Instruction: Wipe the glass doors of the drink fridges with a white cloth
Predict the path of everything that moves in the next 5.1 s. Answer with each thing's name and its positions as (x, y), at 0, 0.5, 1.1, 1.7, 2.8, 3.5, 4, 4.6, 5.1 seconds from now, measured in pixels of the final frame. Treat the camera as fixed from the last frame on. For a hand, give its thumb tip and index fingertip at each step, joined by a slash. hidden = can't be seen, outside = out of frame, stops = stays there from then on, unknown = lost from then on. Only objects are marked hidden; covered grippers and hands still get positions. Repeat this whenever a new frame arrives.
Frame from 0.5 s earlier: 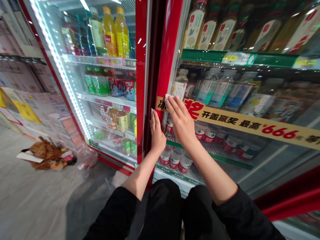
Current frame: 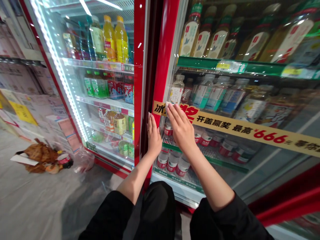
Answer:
white cloth: (169, 105) (184, 107) (199, 110) (204, 114) (232, 123) (237, 129) (250, 130) (267, 129) (277, 133)
left hand: (157, 128)/(151, 114) (167, 131)/(168, 115) (176, 126)/(171, 111) (176, 127)/(172, 112) (211, 129)/(225, 113) (209, 130)/(219, 114) (209, 130)/(218, 115) (209, 132)/(217, 116) (208, 132)/(222, 118)
right hand: (172, 122)/(164, 107) (187, 124)/(182, 108) (199, 128)/(199, 112) (206, 131)/(209, 118) (232, 139)/(238, 127) (234, 145)/(240, 132) (242, 144)/(260, 135) (253, 145)/(277, 134) (260, 150)/(283, 139)

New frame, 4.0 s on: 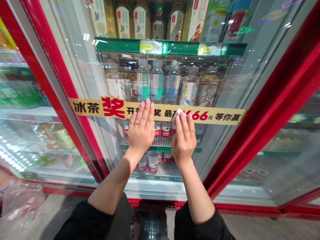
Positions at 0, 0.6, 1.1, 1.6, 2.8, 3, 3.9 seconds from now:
white cloth: (178, 114) (192, 109) (201, 112) (205, 111) (214, 108) (202, 114) (230, 111)
left hand: (151, 122)/(153, 103) (151, 124)/(152, 105) (150, 124)/(152, 107) (179, 127)/(196, 110) (181, 126)/(198, 109) (181, 126)/(198, 108) (184, 127)/(202, 110)
right hand: (179, 130)/(180, 117) (188, 128)/(194, 113) (196, 131)/(201, 117) (200, 130)/(208, 117) (205, 128)/(216, 109) (203, 132)/(209, 116) (221, 130)/(234, 110)

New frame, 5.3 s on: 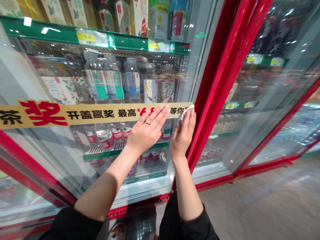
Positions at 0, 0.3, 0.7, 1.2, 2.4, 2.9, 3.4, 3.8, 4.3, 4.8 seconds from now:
white cloth: (187, 111) (185, 119) (183, 120) (180, 123) (173, 120) (160, 120) (162, 122) (159, 122) (152, 124) (145, 124)
left hand: (158, 127)/(171, 111) (158, 128)/(171, 111) (157, 128)/(170, 111) (158, 128)/(169, 111) (152, 135)/(164, 119) (126, 140)/(129, 126) (129, 139)/(133, 123) (131, 140)/(135, 122) (108, 138)/(111, 116) (111, 146)/(106, 130)
right hand: (180, 126)/(190, 113) (180, 131)/(187, 119) (180, 134)/(185, 121) (179, 138)/(182, 124) (170, 135)/(173, 121) (162, 135)/(160, 121) (162, 137)/(161, 120) (159, 138)/(155, 120) (155, 139)/(149, 122) (150, 140)/(140, 122)

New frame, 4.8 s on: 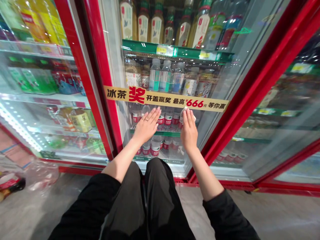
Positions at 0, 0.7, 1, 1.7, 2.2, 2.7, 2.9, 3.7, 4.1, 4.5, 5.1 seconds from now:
white cloth: (186, 112) (176, 110) (176, 113) (165, 110) (165, 111) (167, 112) (163, 106) (152, 109) (140, 107) (136, 105) (124, 103)
left hand: (157, 124)/(160, 111) (158, 125)/(159, 112) (154, 124)/(156, 111) (149, 121)/(146, 108) (148, 121)/(146, 108) (148, 122)/(147, 108) (147, 122)/(147, 108) (136, 122)/(134, 109) (135, 122)/(132, 110) (125, 125)/(124, 113) (124, 125)/(121, 113)
right hand: (187, 124)/(183, 110) (175, 122)/(170, 107) (176, 124)/(169, 111) (165, 122)/(161, 109) (166, 122)/(162, 110) (167, 122)/(163, 110) (163, 117)/(159, 104) (152, 119)/(145, 106) (142, 118)/(133, 105) (137, 116)/(129, 103) (125, 114)/(114, 99)

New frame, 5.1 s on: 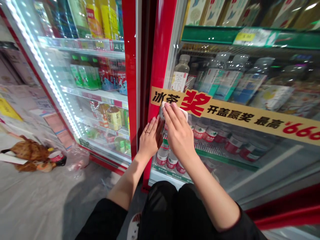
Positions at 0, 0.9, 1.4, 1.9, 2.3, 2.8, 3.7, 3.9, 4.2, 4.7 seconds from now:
white cloth: (173, 111) (162, 113) (157, 117) (158, 119) (153, 118) (154, 119) (155, 117) (157, 114) (160, 115) (168, 118)
left hand: (158, 134)/(158, 119) (147, 142)/(153, 127) (141, 138)/(140, 123) (142, 140)/(142, 125) (147, 136)/(145, 122) (149, 122)/(153, 116) (156, 129)/(158, 117) (157, 127)/(160, 113) (158, 128)/(166, 114) (166, 131)/(175, 116)
right hand: (169, 124)/(164, 105) (162, 125)/(149, 108) (160, 128)/(150, 118) (159, 127)/(152, 119) (155, 126)/(147, 117) (168, 140)/(161, 129) (177, 144)/(175, 126) (180, 147)/(177, 131) (182, 149)/(182, 133) (188, 150)/(195, 134)

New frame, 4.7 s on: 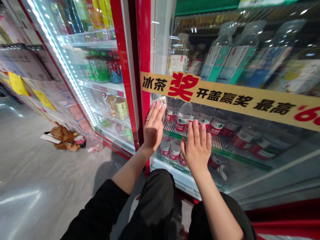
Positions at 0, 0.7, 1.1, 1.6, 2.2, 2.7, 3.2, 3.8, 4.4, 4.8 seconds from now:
white cloth: (159, 105) (167, 102) (165, 99) (172, 104) (176, 100) (178, 109) (195, 117) (215, 117) (223, 115) (219, 126)
left hand: (158, 118)/(165, 102) (161, 119)/(170, 103) (161, 116)/(169, 100) (159, 118)/(179, 106) (163, 117)/(182, 102) (167, 121)/(190, 112) (185, 126)/(213, 123) (199, 128)/(234, 125) (204, 128)/(245, 120) (205, 136)/(242, 134)
right hand: (183, 139)/(188, 123) (182, 139)/(185, 122) (186, 140)/(184, 123) (188, 140)/(189, 122) (201, 142)/(204, 124) (220, 144)/(213, 127) (219, 144)/(212, 127) (239, 148)/(231, 131) (241, 149)/(234, 132) (241, 150)/(240, 132)

